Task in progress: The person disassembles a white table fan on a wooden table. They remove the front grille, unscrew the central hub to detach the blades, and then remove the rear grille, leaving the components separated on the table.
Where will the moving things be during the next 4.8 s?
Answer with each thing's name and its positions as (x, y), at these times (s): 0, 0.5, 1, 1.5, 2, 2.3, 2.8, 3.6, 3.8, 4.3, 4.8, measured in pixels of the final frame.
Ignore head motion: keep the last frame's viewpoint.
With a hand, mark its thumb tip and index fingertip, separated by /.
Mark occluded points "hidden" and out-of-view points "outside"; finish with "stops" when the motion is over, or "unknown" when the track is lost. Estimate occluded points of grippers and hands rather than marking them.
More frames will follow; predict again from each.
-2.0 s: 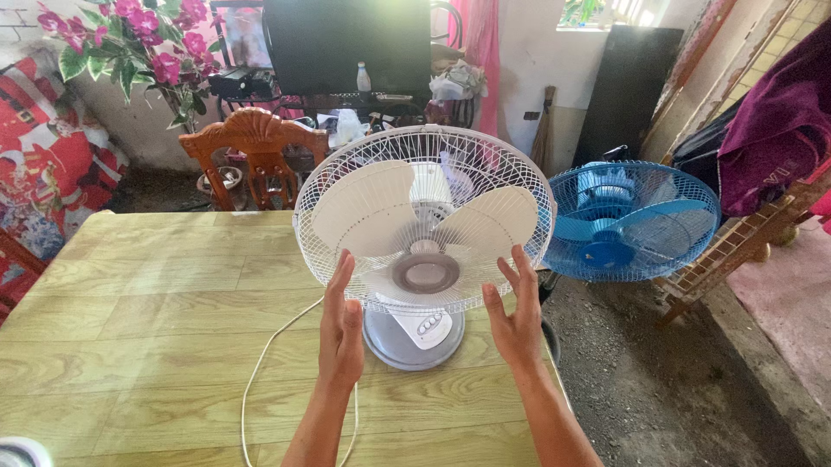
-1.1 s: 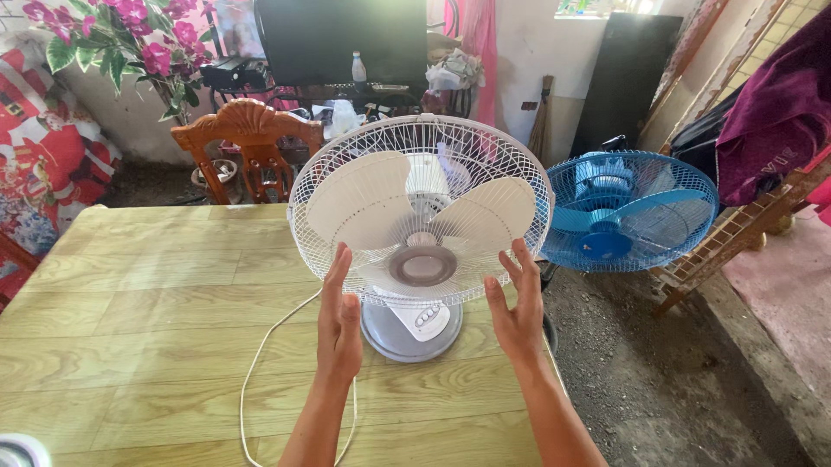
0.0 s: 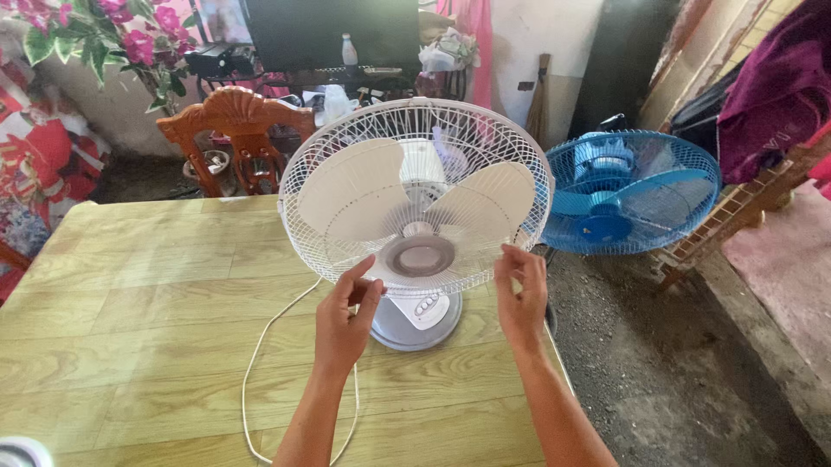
left hand: (379, 288)/(374, 261) (427, 268)/(427, 243) (498, 218)/(495, 166) (503, 202)/(499, 146) (505, 209)/(502, 150) (449, 156)/(400, 101) (447, 149)/(398, 100) (448, 154)/(395, 101) (449, 167)/(381, 93) (285, 206)/(287, 204) (280, 201)/(290, 207)
right hand: (500, 261)/(503, 249) (548, 231)/(527, 228) (536, 186)/(533, 194) (546, 185)/(541, 185) (544, 175)/(535, 181) (550, 168)/(539, 184) (549, 167)/(539, 174) (618, 142)/(584, 137) (474, 148)/(479, 127) (310, 182)/(307, 141) (304, 230)/(289, 152)

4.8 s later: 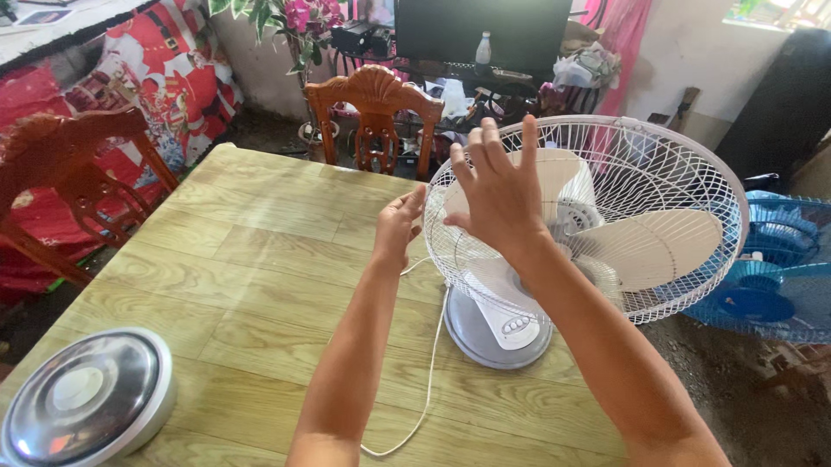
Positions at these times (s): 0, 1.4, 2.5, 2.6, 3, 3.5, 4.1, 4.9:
white wire front grille: (584, 235) (572, 227) (564, 217) (563, 217) (562, 216) (565, 219) stops
left hand: (421, 189)/(425, 196) (425, 202)/(434, 210) (427, 202)/(426, 211) (426, 202)/(426, 212) (415, 192)/(411, 215) (423, 267)/(440, 264) (451, 281)/(461, 281) (466, 271)/(473, 277)
right hand: (447, 225)/(458, 147) (455, 243)/(449, 172) (451, 240)/(447, 174) (450, 240)/(446, 174) (450, 240)/(448, 173) (454, 242)/(454, 203) (499, 305)/(505, 303) (548, 305)/(507, 293)

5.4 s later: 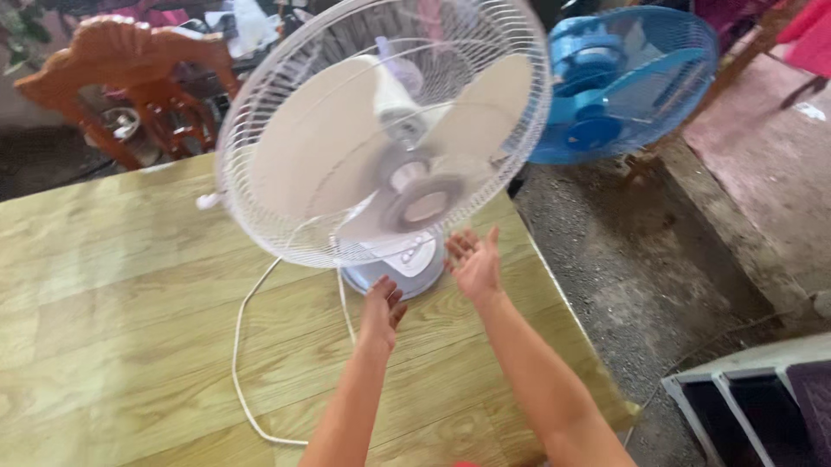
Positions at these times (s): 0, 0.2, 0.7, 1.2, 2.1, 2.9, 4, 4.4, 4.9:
white wire front grille: (393, 149) (393, 149) (379, 147) (387, 152) (475, 125) (427, 156) (476, 326) (447, 354) (341, 349)
white table fan: (400, 149) (400, 149) (387, 155) (387, 168) (402, 161) stops
left hand: (388, 284)/(385, 276) (418, 275)/(392, 263) (441, 249)/(428, 244) (573, 146)/(586, 84) (508, 126)/(480, 70) (289, 186)/(227, 166) (233, 362)/(250, 318) (303, 371)/(271, 335) (230, 375)/(229, 362)
right hand: (497, 228)/(462, 228) (526, 203)/(497, 203) (514, 180)/(494, 185) (486, 201)/(476, 208) (563, 158)/(537, 158) (549, 131)/(569, 111) (695, 226)/(624, 236) (584, 298)/(554, 275) (472, 320)/(450, 300)

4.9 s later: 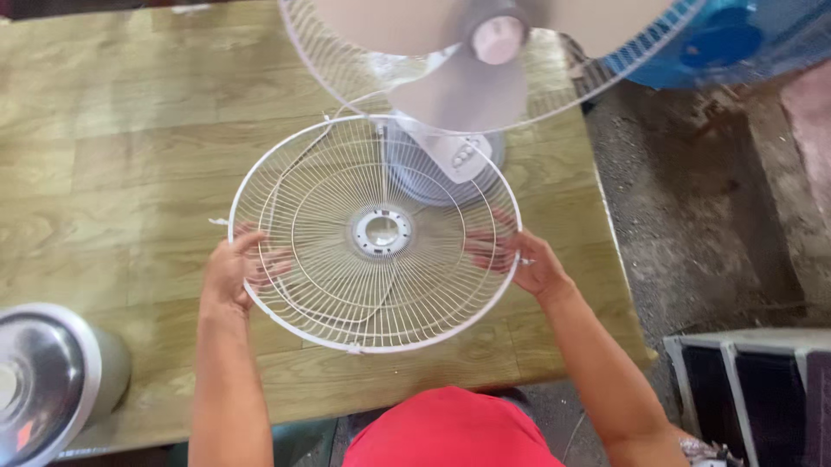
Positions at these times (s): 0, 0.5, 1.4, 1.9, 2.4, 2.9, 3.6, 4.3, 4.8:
white wire front grille: (377, 233) (302, 217) (256, 145) (266, 134) (255, 122) (260, 129) stops
white table fan: (474, 52) (474, 52) (474, 52) (474, 52) (474, 52) (474, 52) (474, 52) (494, 21) (498, 13)
white blade hub cap: (497, 39) (497, 39) (497, 39) (497, 39) (497, 39) (497, 39) (497, 39) (511, 51) (521, 47)
white power cord: (264, 240) (264, 240) (373, 18) (368, 32) (368, 32) hidden hidden hidden hidden
left hand: (260, 236)/(257, 224) (188, 261)/(179, 241) (182, 201)/(163, 191) (192, 185)/(166, 187) (306, 203)/(259, 213) (394, 182)/(346, 135) (326, 19)/(239, 3) (392, 18)/(348, 7) (384, 17)/(352, 17)
right hand: (511, 234)/(491, 211) (371, 231)/(360, 219) (376, 82)/(395, 75) (366, 121)/(379, 91) (338, 187)/(351, 151) (431, 180)/(428, 166) (504, 98)/(524, 66) (483, 53)/(537, 23) (501, 35)/(536, 27)

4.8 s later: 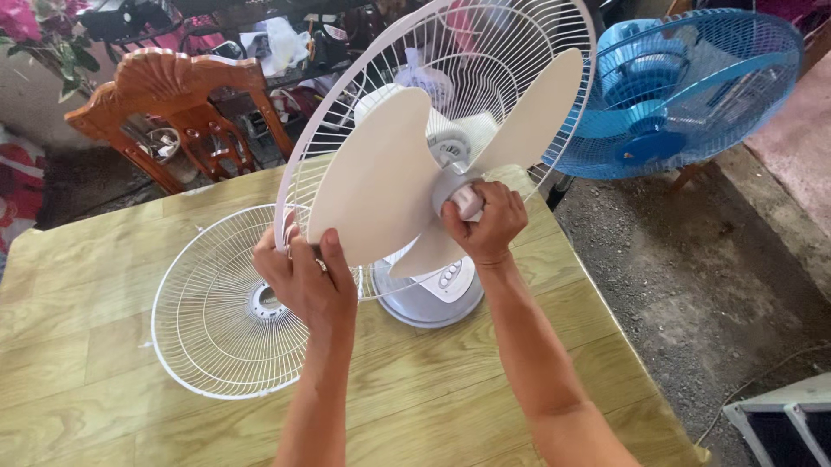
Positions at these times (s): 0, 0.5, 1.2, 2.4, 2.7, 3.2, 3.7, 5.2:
white blade hub cap: (466, 201) (468, 202) (469, 200) (449, 200) (449, 200) (449, 201) (453, 202) (457, 200)
left hand: (334, 230)/(307, 232) (330, 228)/(315, 249) (332, 233)/(317, 250) (439, 222)/(428, 211) (438, 217)/(423, 215) (433, 208)/(420, 207) (434, 210)/(420, 207) (439, 223)/(423, 211)
right hand: (444, 200)/(472, 187) (450, 197)/(479, 188) (458, 190)/(482, 192) (456, 216)/(445, 195) (456, 215)/(450, 194) (444, 227)/(447, 193) (448, 228)/(462, 190) (455, 223)/(444, 207)

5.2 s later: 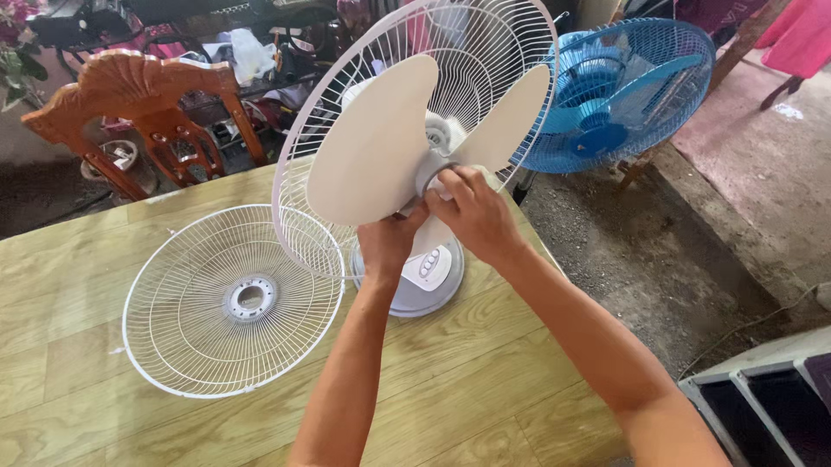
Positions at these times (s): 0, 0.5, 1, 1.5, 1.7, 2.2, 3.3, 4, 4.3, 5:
right hand: (442, 204)/(433, 188) (448, 208)/(442, 178) (436, 205)/(456, 180) (448, 202)/(443, 181) (439, 204)/(448, 175) (440, 207)/(440, 185) (463, 206)/(451, 193) (457, 214)/(455, 186) (464, 205)/(453, 183) (456, 214)/(439, 203)

